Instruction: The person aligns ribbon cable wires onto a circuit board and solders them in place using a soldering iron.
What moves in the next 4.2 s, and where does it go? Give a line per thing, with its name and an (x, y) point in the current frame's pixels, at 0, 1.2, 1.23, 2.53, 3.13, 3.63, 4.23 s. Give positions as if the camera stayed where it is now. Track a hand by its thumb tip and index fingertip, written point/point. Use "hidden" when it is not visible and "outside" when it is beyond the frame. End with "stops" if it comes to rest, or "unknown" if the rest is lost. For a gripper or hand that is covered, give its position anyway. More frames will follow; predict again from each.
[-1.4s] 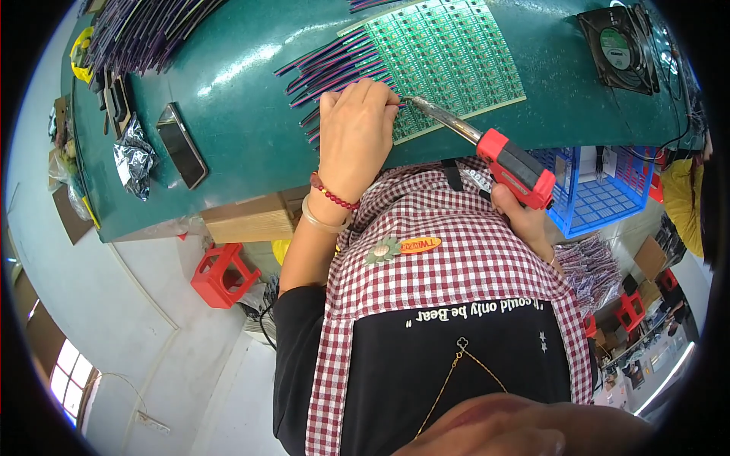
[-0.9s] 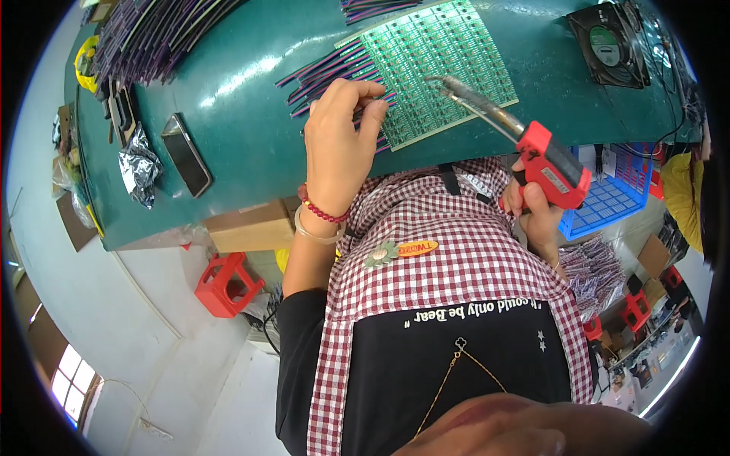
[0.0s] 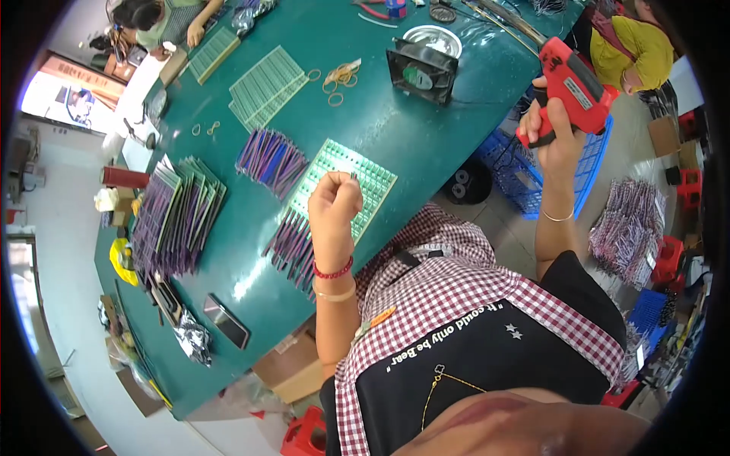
red soldering gun: (555, 57) (438, 148) (436, 147) (396, 153) (379, 114) (349, 134) (414, 104)
short purple ribbon cable: hidden hidden hidden (383, 211) (348, 200) stops
left hand: (351, 182)/(353, 187) (304, 189)/(306, 194) (307, 190)/(310, 195) (384, 216)/(381, 220) (348, 203)/(347, 207) (364, 210)/(363, 212) (348, 206)/(352, 205)
right hand: (550, 99)/(535, 80) (451, 193)/(429, 172) (450, 194)/(429, 172) (394, 213)/(388, 181) (381, 194)/(376, 157) (367, 203)/(363, 188) (407, 162)/(406, 140)

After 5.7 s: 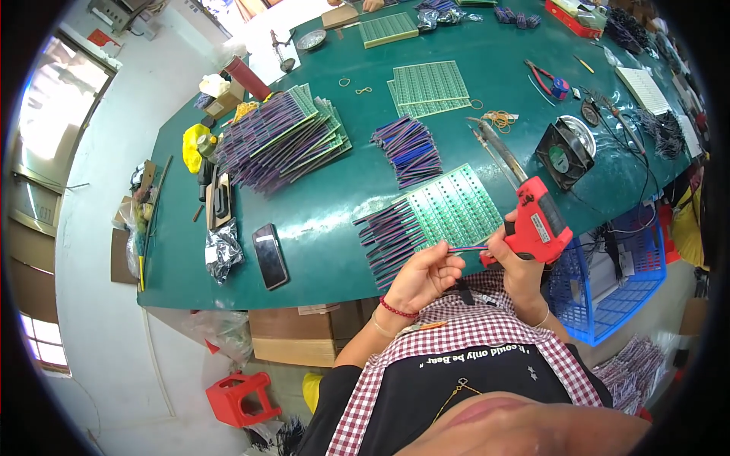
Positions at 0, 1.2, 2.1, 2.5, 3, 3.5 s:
red soldering gun: (532, 194) (525, 226) (502, 264) (505, 264) stops
short purple ribbon cable: (465, 249) (422, 247) (427, 246) hidden hidden hidden
left hand: (435, 240)/(448, 249) (419, 252)/(417, 251) (422, 249)/(420, 250) stops
right hand: (494, 241)/(508, 215) (529, 256)/(516, 244) (504, 293)/(499, 282) (507, 292)/(502, 281) (504, 298)/(501, 284) (504, 299)/(503, 284)

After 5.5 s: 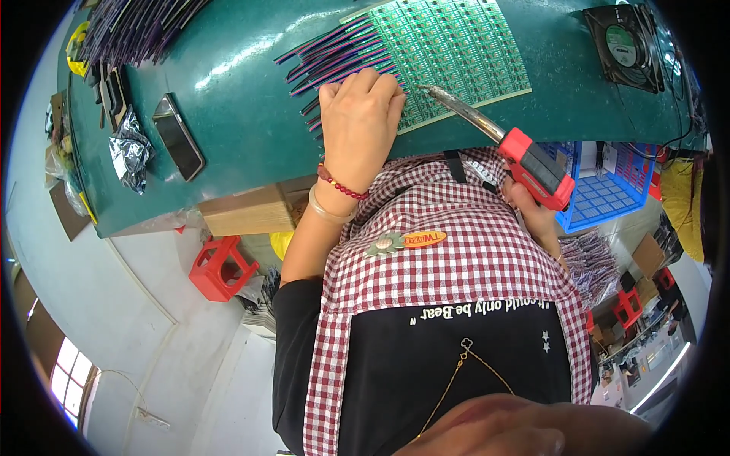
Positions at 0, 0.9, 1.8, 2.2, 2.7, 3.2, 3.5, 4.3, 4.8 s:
red soldering gun: (516, 145) (509, 144) (524, 144) (524, 141) (581, 122) (604, 126) (611, 126) (587, 120) (529, 76)
short purple ribbon cable: hidden hidden hidden hidden hidden hidden hidden (456, 44) (479, 141)
left hand: (401, 98)/(394, 97) (402, 98)/(396, 99) (400, 95)/(393, 98) (399, 95)/(393, 97) outside outside (474, 42)/(465, 37) (447, 53)/(439, 47) (469, 142)/(466, 142)
right hand: (506, 190)/(506, 171) (503, 189)/(503, 167) (511, 188)/(512, 170) (512, 185)/(511, 169) (572, 170)/(555, 135) (593, 166)/(579, 135) (598, 164)/(584, 132) (572, 163)/(561, 130) (492, 140)/(503, 112)

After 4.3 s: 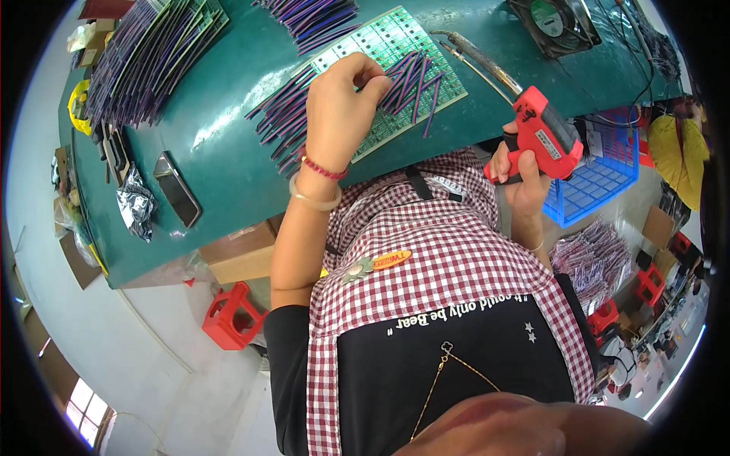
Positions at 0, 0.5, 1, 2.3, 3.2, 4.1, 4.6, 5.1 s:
red soldering gun: (530, 105) (458, 82) (462, 79) (463, 152) (461, 154) (461, 157) stops
short purple ribbon cable: (391, 73) (423, 155) (425, 151) (359, 131) (359, 130) hidden hidden hidden
left hand: (384, 83)/(377, 79) (414, 158)/(409, 158) (417, 160)/(409, 155) (352, 136)/(349, 138) stops
right hand: (524, 152)/(509, 124) (438, 151)/(441, 123) (440, 146)/(445, 117) (467, 191)/(466, 172) (462, 191)/(463, 171) (465, 192)/(466, 175) (465, 195)/(466, 179) (465, 197)/(467, 182)

